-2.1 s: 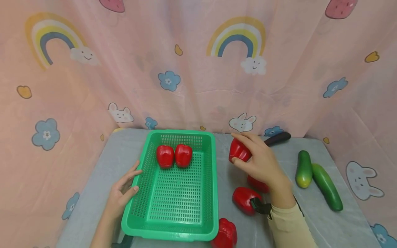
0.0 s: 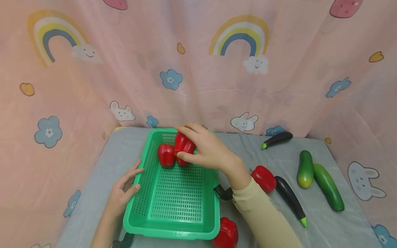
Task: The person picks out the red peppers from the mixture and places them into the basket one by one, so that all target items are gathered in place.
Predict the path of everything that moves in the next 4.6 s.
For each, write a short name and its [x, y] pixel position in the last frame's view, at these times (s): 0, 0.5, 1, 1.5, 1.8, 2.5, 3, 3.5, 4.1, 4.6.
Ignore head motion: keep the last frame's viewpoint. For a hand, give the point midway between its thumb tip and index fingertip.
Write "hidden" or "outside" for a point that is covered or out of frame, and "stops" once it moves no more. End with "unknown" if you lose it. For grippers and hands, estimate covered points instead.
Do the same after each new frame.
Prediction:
red bell pepper: [185, 143] [177, 148] [168, 152] [162, 159] [162, 163] [162, 173] [162, 177] stops
right hand: [186, 141] [177, 146] [170, 149] [165, 156] [164, 160] [164, 171] [163, 174] stops

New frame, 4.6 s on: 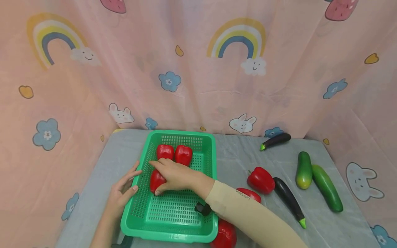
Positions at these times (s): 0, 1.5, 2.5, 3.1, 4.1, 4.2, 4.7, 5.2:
right hand: [161, 177] [160, 160] [188, 147] [213, 151] [248, 167] [252, 168] [260, 174] [265, 178]

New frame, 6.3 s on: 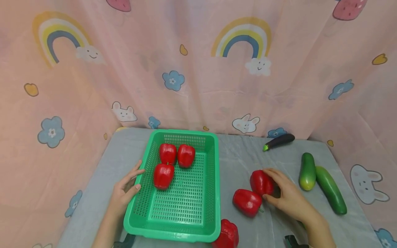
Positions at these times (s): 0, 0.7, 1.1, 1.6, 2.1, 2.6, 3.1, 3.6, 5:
red bell pepper: [262, 183] [264, 180] [262, 177] [254, 172] [247, 167] [238, 163] [225, 161] [208, 162] [186, 172]
right hand: [269, 183] [269, 179] [268, 176] [261, 172] [255, 167] [247, 164] [234, 162] [216, 163] [194, 172]

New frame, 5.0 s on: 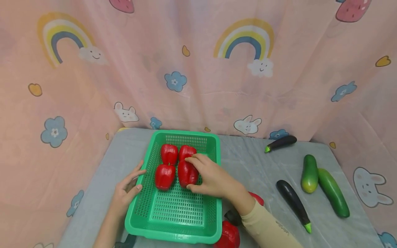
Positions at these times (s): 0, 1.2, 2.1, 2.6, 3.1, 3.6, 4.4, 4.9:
red bell pepper: [188, 173] [185, 178] [183, 181] stops
right hand: [195, 173] [191, 176] [189, 179] [188, 177] [202, 169] [225, 168] [248, 192] [255, 200]

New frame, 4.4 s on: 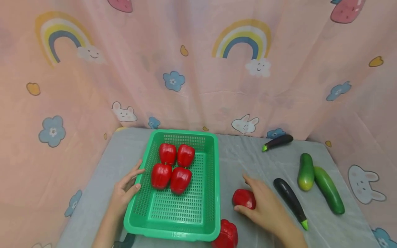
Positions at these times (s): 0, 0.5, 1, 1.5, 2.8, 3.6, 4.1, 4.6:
red bell pepper: [246, 201] [248, 203] [254, 200] [251, 202] [242, 191] [232, 178] [220, 175] [208, 174]
right hand: [245, 191] [252, 198] [266, 198] [255, 200] [246, 190] [238, 179] [225, 177] [214, 175]

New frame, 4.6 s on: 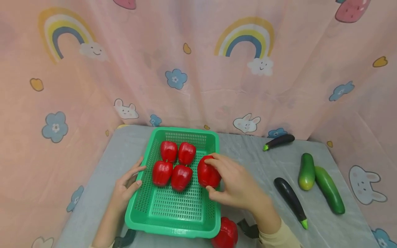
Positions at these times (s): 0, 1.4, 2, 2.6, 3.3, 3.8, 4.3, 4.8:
red bell pepper: [210, 172] [181, 169] [165, 173] [159, 177] [155, 194] [156, 199] [155, 203] [155, 204]
right hand: [215, 174] [186, 168] [173, 173] [163, 177] [160, 195] [161, 201] [161, 204] [161, 206]

